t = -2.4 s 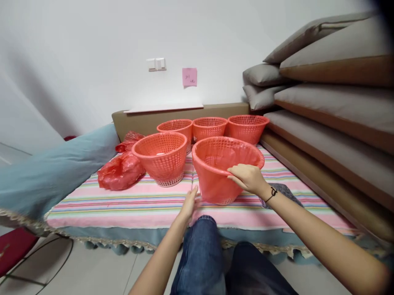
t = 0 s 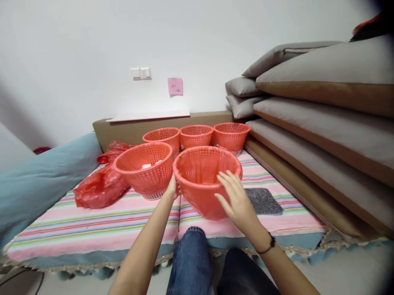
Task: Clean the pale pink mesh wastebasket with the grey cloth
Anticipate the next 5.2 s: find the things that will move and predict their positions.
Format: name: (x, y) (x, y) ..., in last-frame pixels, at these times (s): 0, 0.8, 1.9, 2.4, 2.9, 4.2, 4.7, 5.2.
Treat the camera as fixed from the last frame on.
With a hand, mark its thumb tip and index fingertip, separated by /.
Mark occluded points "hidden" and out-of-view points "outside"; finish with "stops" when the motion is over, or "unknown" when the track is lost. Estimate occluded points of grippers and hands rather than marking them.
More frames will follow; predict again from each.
mesh wastebasket with empty red liner: (207, 180) (210, 177) (207, 174) (200, 177) (194, 179) (210, 158) (227, 109) (234, 129)
pale pink mesh wastebasket: (231, 137) (231, 137) (231, 137) (227, 137) (244, 152) (270, 176) stops
red plastic bag holding white tissues: (231, 134) (231, 134) (231, 134) (227, 134) (245, 146) (272, 167) stops
right hand: (220, 194)/(216, 177) (225, 183)/(217, 180) (239, 147)/(233, 142) (232, 140)/(230, 132) (249, 139)/(250, 140) (230, 160)/(227, 165) (242, 103)/(239, 104) (241, 123)/(240, 121)

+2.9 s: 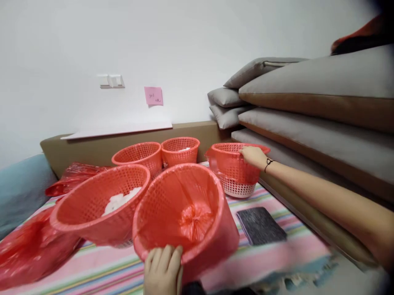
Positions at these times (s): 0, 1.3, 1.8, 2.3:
mesh wastebasket with empty red liner: (183, 220) (202, 192) (216, 125) (223, 144)
pale pink mesh wastebasket: (238, 170) (270, 198) stops
red plastic bag holding white tissues: (238, 163) (271, 188) stops
left hand: (177, 260)/(182, 250) (188, 243)/(164, 219) (211, 229)/(208, 217) (218, 233)/(224, 231)
right hand: (243, 156)/(243, 157) (230, 196)/(227, 203) (233, 118)/(230, 119) (231, 137)/(229, 136)

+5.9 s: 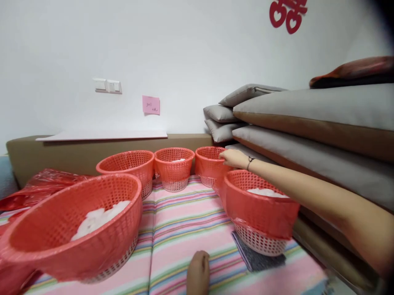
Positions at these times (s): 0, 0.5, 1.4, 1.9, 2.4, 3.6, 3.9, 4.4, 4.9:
pale pink mesh wastebasket: (260, 212) (275, 221) (213, 234) (208, 223) (207, 220) (195, 238) (196, 239) (197, 243) (202, 261)
red plastic bag holding white tissues: (262, 202) (275, 212) (213, 227) (208, 215) (207, 213) (195, 232) (196, 231) (198, 233) (201, 246)
left hand: (206, 255)/(211, 261) (197, 281)/(196, 272) (186, 278)/(196, 271) (190, 257)/(190, 260) (190, 266)/(190, 265) (160, 293)/(165, 294) (159, 288)/(163, 283) unknown
right hand: (226, 157)/(227, 159) (284, 219)/(275, 213) (218, 239)/(209, 232) (252, 279)/(253, 252) (227, 277)/(228, 249) (233, 288)/(228, 289) (233, 280)/(229, 272) (230, 275)/(232, 278) outside

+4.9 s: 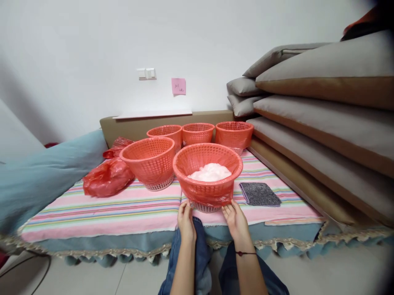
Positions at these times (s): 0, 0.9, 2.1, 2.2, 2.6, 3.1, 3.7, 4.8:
red plastic bag holding white tissues: (208, 172) (209, 169) (210, 167) (211, 164) (211, 165) (211, 167) (210, 166) (199, 155)
left hand: (190, 202)/(188, 202) (185, 183)/(186, 177) (204, 164)/(205, 169) (203, 156)/(203, 162) (207, 156)/(202, 164) (212, 164)/(206, 172) (204, 142)/(202, 150) (164, 96)/(167, 104)
right hand: (229, 199)/(230, 199) (232, 193)/(230, 180) (232, 198)/(234, 183) (237, 202)/(239, 188) (210, 196)/(233, 182) (204, 192)/(232, 183) (202, 193)/(229, 185) (202, 197)/(230, 189)

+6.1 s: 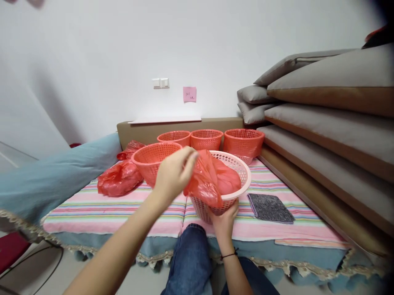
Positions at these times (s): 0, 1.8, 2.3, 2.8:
red plastic bag holding white tissues: (211, 177) hidden (197, 179) hidden

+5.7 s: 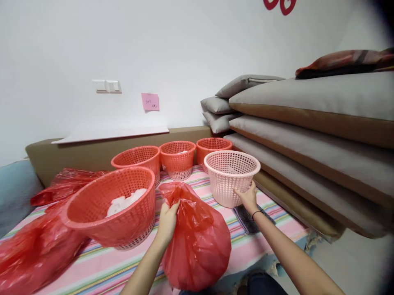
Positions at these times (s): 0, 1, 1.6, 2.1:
pale pink mesh wastebasket: (231, 177) (246, 177) stops
red plastic bag holding white tissues: (195, 238) (198, 238) (200, 190) (197, 205)
left hand: (181, 199)/(181, 195) (197, 236)/(193, 230) (189, 175)/(188, 170) (188, 199)/(177, 188)
right hand: (234, 188)/(250, 179) (208, 227)/(204, 214) (214, 171)/(208, 166) (214, 207)/(208, 199)

